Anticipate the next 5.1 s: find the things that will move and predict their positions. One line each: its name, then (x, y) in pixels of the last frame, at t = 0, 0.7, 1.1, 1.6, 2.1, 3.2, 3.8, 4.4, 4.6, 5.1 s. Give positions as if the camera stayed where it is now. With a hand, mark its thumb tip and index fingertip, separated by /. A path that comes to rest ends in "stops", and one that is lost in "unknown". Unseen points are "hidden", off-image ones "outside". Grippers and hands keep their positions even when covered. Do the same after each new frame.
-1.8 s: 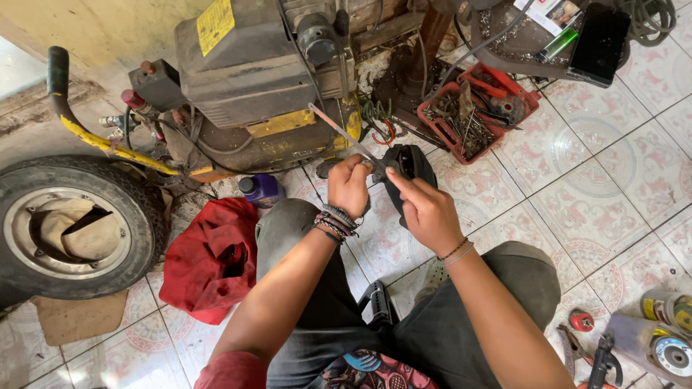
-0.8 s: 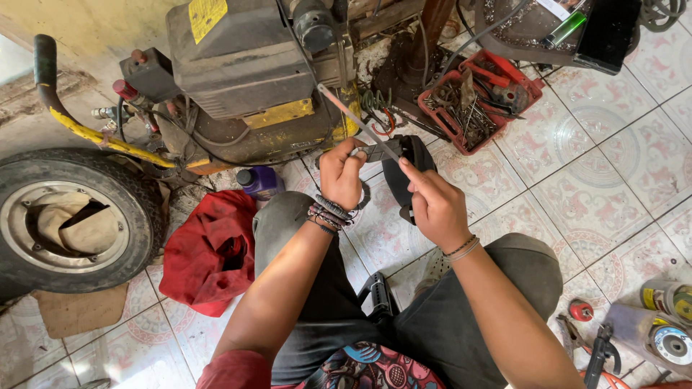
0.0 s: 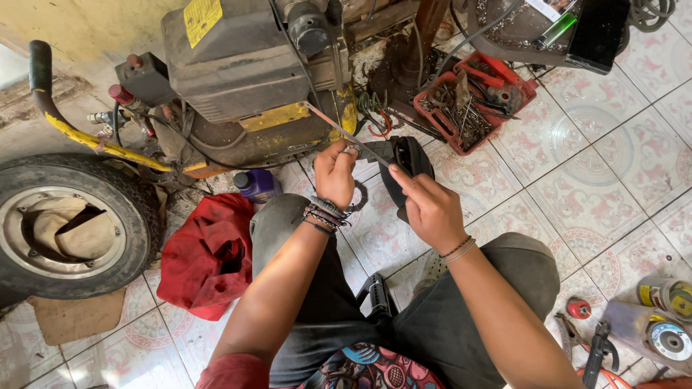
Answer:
hacksaw blade with orange tip: (350, 137) (349, 136) (349, 136) (347, 137) (345, 136) (349, 136) (345, 134) (344, 130) (348, 138) (366, 121)
dark flat gasket-like part: (363, 155) (370, 160) (363, 158) (364, 159) (370, 164) (360, 157) (369, 168) (369, 166) (356, 154) (365, 155)
left hand: (351, 153)/(355, 163) (363, 157)/(365, 166) (352, 153)/(355, 163) (353, 154)/(354, 167) (363, 157)/(364, 171) (350, 152)/(349, 167) (363, 159)/(363, 171) (362, 157)/(363, 169) (345, 150)/(347, 162) (359, 158)/(368, 155)

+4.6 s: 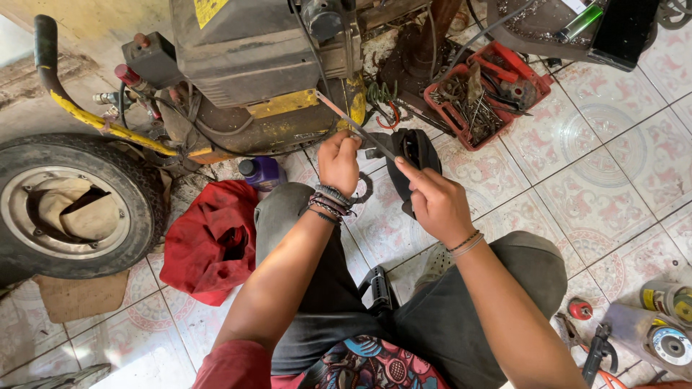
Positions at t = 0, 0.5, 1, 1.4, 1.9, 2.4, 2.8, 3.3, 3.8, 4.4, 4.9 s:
hacksaw blade with orange tip: (359, 129) (378, 112) (359, 123) stops
dark flat gasket-like part: (365, 145) (375, 146) (365, 139) (366, 141) (368, 144) (365, 144) (372, 150) (371, 149) (373, 150) (382, 158) (382, 159)
left hand: (355, 141)/(356, 152) (369, 150)/(378, 146) (354, 139)/(362, 144) (355, 140)/(362, 145) (357, 140)/(360, 151) (355, 140)/(356, 153) (362, 144)/(363, 158) (362, 145)/(359, 159) (364, 146)/(363, 158) (376, 153)/(376, 164) (375, 152)/(372, 167)
right hand: (421, 185)/(396, 162) (427, 179)/(410, 154) (422, 186)/(397, 161) (425, 187)/(398, 162) (423, 185)/(394, 159) (420, 187)/(393, 161) (418, 185)/(391, 159) stops

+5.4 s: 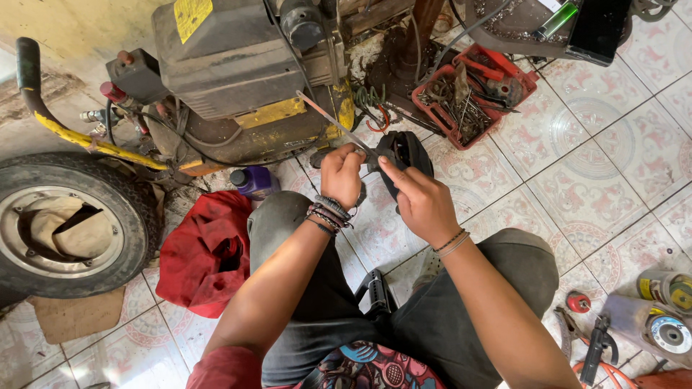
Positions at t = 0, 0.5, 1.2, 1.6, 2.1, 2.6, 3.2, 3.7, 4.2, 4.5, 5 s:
dark flat gasket-like part: (369, 161) (358, 156) (368, 163) (371, 162) (370, 165) (362, 156) (356, 152) (367, 162) (369, 165) (361, 156) (364, 157)
left hand: (360, 154)/(356, 169) (349, 151)/(348, 166) (361, 157)/(362, 169) (362, 156)/(364, 168) (364, 158)/(366, 170) (352, 152)/(351, 165) (345, 148)/(345, 165) (358, 155)/(355, 170) (361, 157)/(359, 172) (351, 152)/(349, 167) (354, 153)/(352, 167)

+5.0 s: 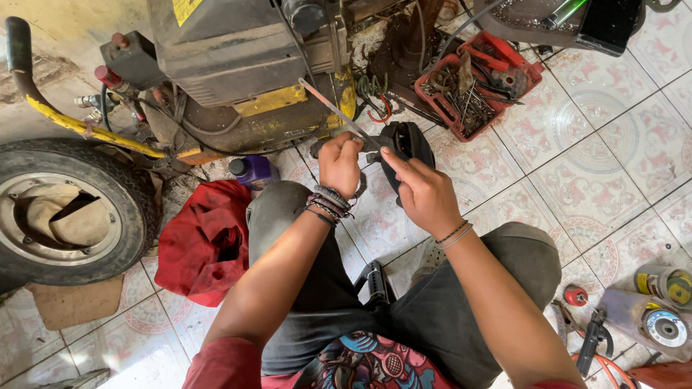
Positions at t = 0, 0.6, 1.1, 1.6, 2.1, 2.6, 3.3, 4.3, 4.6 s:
dark flat gasket-like part: (367, 147) (371, 154) (367, 149) (367, 148) (368, 149) (366, 147) (373, 155) (375, 159) (370, 152)
left hand: (356, 142)/(354, 157) (362, 145)/(360, 161) (359, 143)/(356, 159) (357, 141)/(353, 158) (359, 142)/(355, 158) (354, 141)/(355, 154) (365, 146)/(366, 160) (369, 151)/(370, 163) (362, 145)/(364, 154)

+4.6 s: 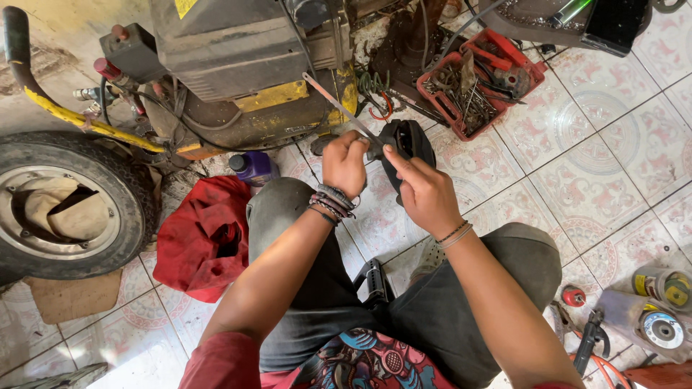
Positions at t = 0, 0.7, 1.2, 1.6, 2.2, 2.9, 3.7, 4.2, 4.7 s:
left hand: (363, 142)/(366, 152) (353, 137)/(352, 154) (364, 142)/(365, 153) (372, 148)/(371, 160) (367, 143)/(368, 153) (366, 143)/(366, 155) (350, 134)/(352, 149) stops

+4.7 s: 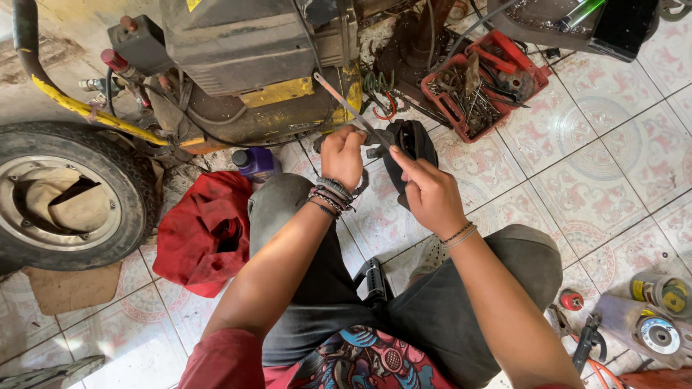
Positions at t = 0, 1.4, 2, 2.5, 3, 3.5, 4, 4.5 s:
dark flat gasket-like part: (370, 139) (366, 136) (372, 142) (375, 146) (378, 148) (380, 150) (383, 150) (376, 146)
left hand: (360, 134)/(360, 149) (353, 133)/(355, 145) (362, 134)/(364, 145) (367, 139)/(367, 150) (370, 139)/(371, 151) (374, 142)/(374, 154) (377, 141)/(377, 154) (367, 137)/(370, 149)

